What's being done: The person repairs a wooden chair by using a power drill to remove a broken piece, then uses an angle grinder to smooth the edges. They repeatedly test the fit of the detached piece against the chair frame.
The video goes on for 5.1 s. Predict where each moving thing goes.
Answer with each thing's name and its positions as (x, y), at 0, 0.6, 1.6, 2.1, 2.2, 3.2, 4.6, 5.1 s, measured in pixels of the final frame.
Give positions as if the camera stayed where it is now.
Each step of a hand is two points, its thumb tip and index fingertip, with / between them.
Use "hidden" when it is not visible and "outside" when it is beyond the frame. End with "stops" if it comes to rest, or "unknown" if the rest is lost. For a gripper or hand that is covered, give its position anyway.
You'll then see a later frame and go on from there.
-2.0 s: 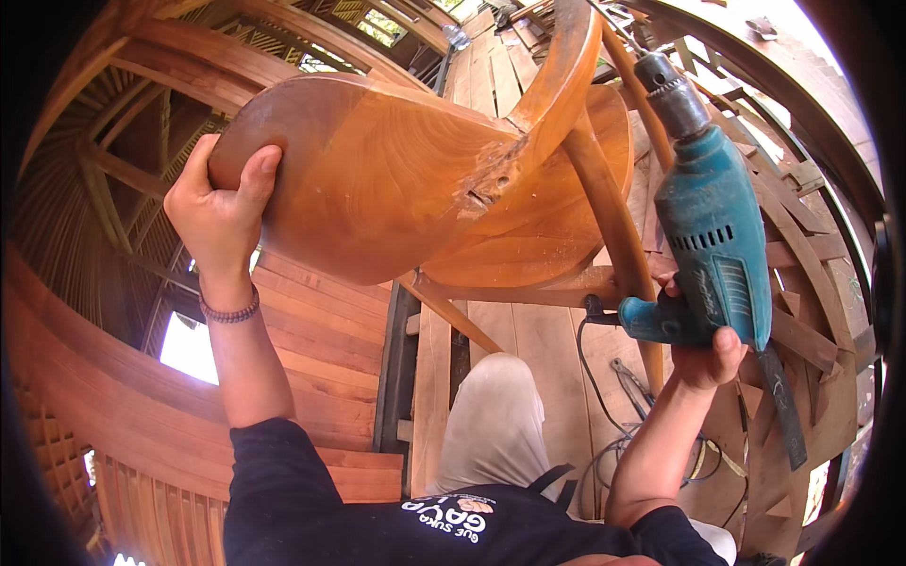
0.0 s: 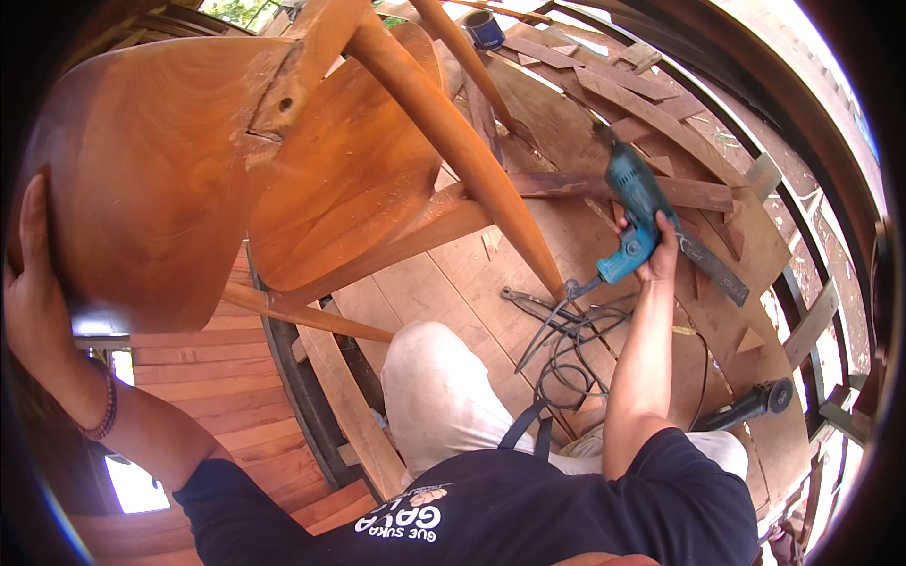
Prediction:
teal power drill: (637, 201) (621, 220) (632, 235) stops
curved wooden chair backrest: (149, 181) (136, 198) (130, 200) (128, 195) (129, 192) (130, 196) (135, 206) (140, 206)
right hand: (660, 212)/(637, 201) (638, 175)/(647, 179) (260, 103)/(248, 116) (273, 98)/(260, 98) (277, 112)/(265, 104) (280, 131)/(246, 96) (242, 179)/(237, 113) (237, 178)/(237, 122)

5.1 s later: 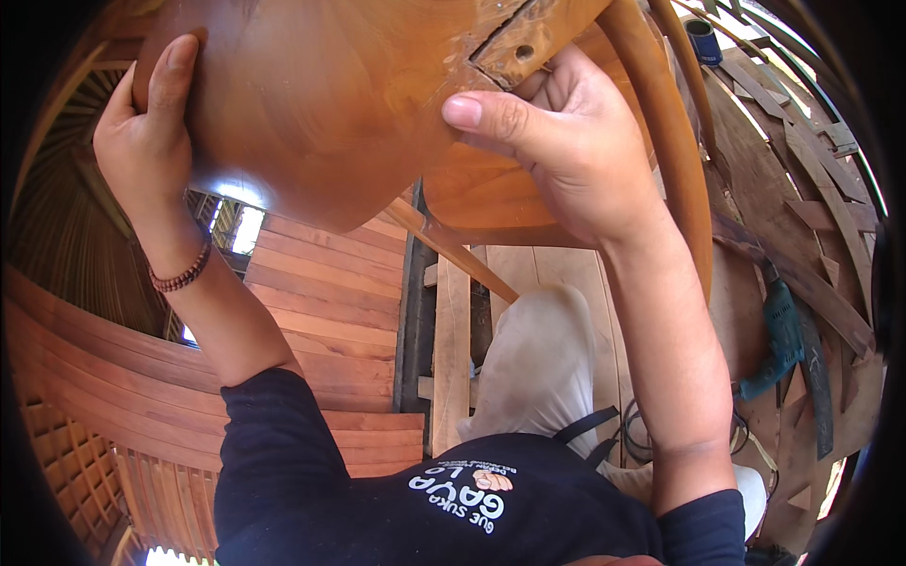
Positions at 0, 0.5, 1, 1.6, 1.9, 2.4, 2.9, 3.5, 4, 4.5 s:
curved wooden chair backrest: (323, 92) (325, 88) (329, 92) (333, 66) (332, 63) (328, 64) (330, 72) (331, 90) (325, 82) (323, 79)
left hand: (189, 34)/(181, 37) (181, 18)/(189, 22) outside outside outside outside outside (214, 38)/(190, 52) (209, 41)/(181, 61) (210, 36)/(182, 55)
right hand: (448, 99)/(454, 44) (422, 61)/(441, 4) (466, 83)/(464, 48) (458, 67)/(456, 49) (448, 62)/(453, 46) (443, 60)/(454, 46) (447, 78)/(456, 47) (442, 105)/(460, 40) (453, 102)/(458, 45) (450, 101)/(458, 44)

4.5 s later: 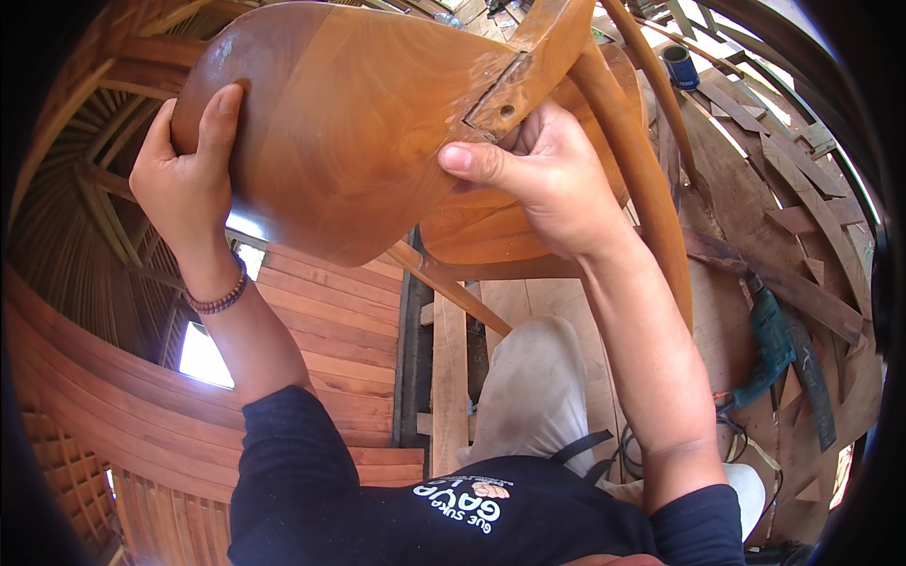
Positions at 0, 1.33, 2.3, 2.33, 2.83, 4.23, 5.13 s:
left hand: (236, 81)/(206, 93) (253, 117)/(214, 125) (253, 116)/(211, 125) (254, 117)/(211, 125) (268, 110)/(225, 103) (314, 225)/(333, 179) (317, 222)/(328, 184)
right hand: (444, 154)/(450, 100) (479, 112)/(460, 77) (488, 91)/(462, 78) (489, 91)/(464, 76) (404, 193)/(398, 168) (524, 104)/(546, 57) (541, 114)/(532, 58)

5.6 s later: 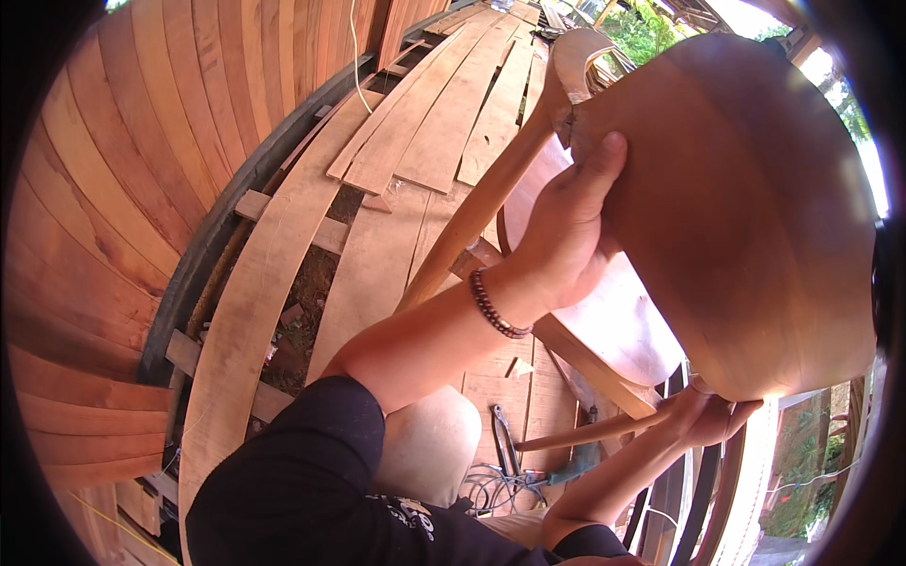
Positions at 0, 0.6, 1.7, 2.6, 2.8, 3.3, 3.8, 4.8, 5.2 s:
curved wooden chair backrest: (750, 212) (783, 343) (793, 356) (795, 341) (792, 333) (789, 301) (793, 303) (870, 337) (799, 516)
right hand: (759, 402)/(763, 365) (741, 387)/(743, 347) (761, 395)/(758, 342) (763, 401)/(763, 354) (762, 402)/(763, 357) (757, 401)/(766, 350) (753, 421)/(760, 335) unknown

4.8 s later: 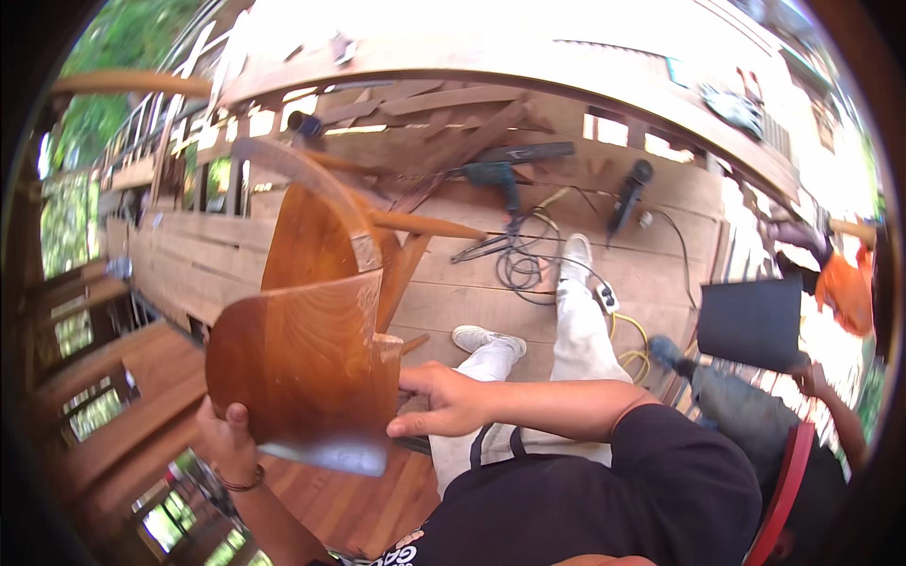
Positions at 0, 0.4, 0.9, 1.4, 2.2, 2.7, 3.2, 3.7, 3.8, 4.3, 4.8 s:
curved wooden chair backrest: (304, 371) (565, 318) (706, 179) (628, 170) (682, 57) (670, 3) outside (699, 17) (697, 21) (663, 69) (618, 54)
dark angle grinder: (630, 194) (630, 194) (630, 194) (630, 194) (630, 194) (630, 194) (630, 194) (630, 194) (630, 194) (625, 226) (633, 236)
left hand: (237, 408)/(239, 377) (380, 286)/(420, 270) (536, 168)/(561, 194) (485, 162)/(517, 200) (604, 120)/(584, 96) (605, 21)/(601, 6) (615, 29)/(612, 16) (624, 48)/(631, 31) (622, 50)/(632, 32) (622, 67)/(639, 42) (622, 71)/(638, 38)
right hand: (397, 425)/(378, 392) (523, 432)/(538, 354) (618, 297)/(636, 226) (568, 283)/(603, 200) (565, 169)/(601, 132) (634, 244)/(638, 239) (623, 276)/(624, 273) (621, 269)/(622, 270) (622, 260)/(623, 261) (614, 232)/(621, 238) (606, 208)/(616, 215)

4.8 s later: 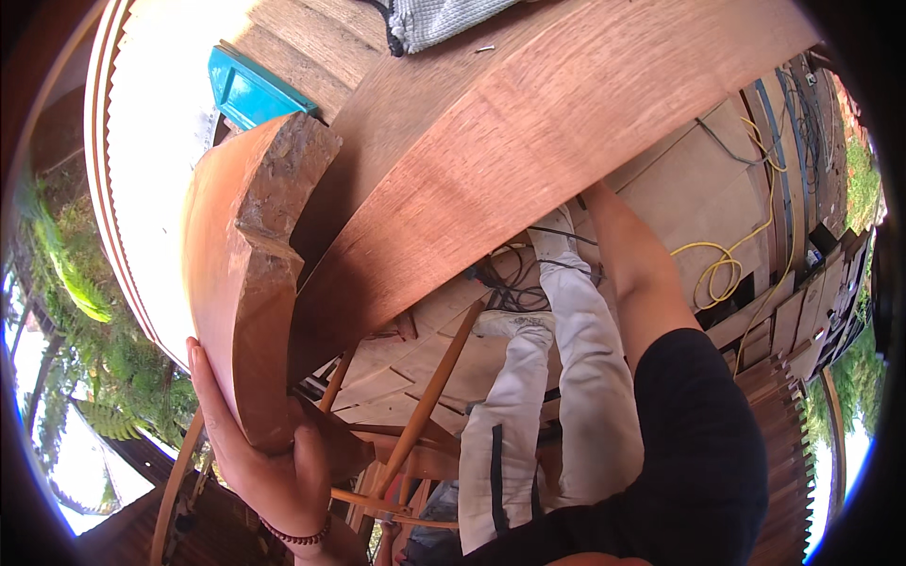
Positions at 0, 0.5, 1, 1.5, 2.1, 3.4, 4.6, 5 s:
curved wooden chair backrest: (248, 276) (173, 379) (177, 453) (174, 468) outside hidden hidden hidden
dark angle grinder: (610, 251) (639, 319) (638, 482) (595, 552) outside (352, 562) (391, 544) outside
left hand: (283, 420)/(195, 349) (267, 368)/(197, 304) (307, 324)/(214, 268) (321, 355)/(226, 320) outside outside/(386, 544) (543, 483)/(547, 473) (596, 441)/(600, 426)
right hand: (550, 165)/(569, 151) (591, 281)/(604, 271) (594, 382)/(615, 349) (556, 450)/(589, 396) outside outside (407, 528)/(412, 525) (443, 555)/(449, 551)

